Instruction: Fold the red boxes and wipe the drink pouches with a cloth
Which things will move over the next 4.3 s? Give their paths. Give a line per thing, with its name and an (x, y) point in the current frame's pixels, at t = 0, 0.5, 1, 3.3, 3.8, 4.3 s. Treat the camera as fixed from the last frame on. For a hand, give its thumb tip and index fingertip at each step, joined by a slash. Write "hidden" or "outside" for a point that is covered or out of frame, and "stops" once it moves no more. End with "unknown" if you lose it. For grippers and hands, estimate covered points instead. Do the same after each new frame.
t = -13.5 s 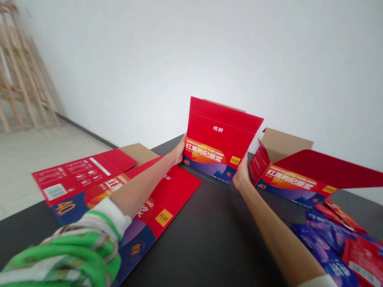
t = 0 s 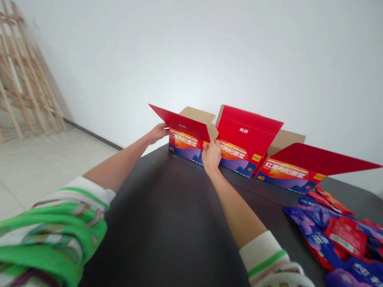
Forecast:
blue drink pouch: hidden hidden hidden outside (244, 283) outside
left hand: (177, 134)/(178, 127) (168, 143)/(157, 125) (170, 251)/(177, 204) (273, 277)/(256, 272) (224, 263)/(229, 253) outside
right hand: (207, 146)/(207, 141) (229, 174)/(224, 160) outside unknown

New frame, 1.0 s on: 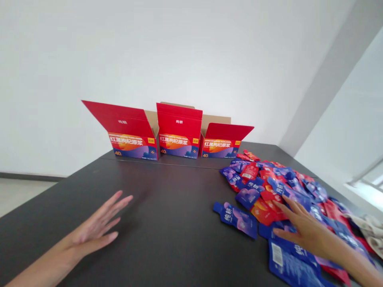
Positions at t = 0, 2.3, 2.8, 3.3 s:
blue drink pouch: hidden (189, 209) (172, 216) (172, 248)
left hand: (116, 226)/(119, 194) (189, 204)/(186, 210) (166, 215)/(172, 210) (171, 231)/(173, 234)

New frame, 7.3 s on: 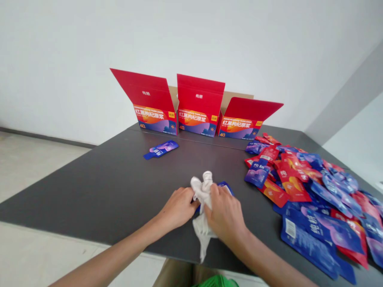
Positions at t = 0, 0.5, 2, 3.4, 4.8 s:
blue drink pouch: (219, 194) (208, 189) (195, 188) hidden (208, 182)
white cloth: (203, 209) hidden (258, 192) (210, 204) (215, 178)
left hand: (201, 198)/(198, 203) (193, 193)/(197, 196) (203, 165)/(194, 167) unknown

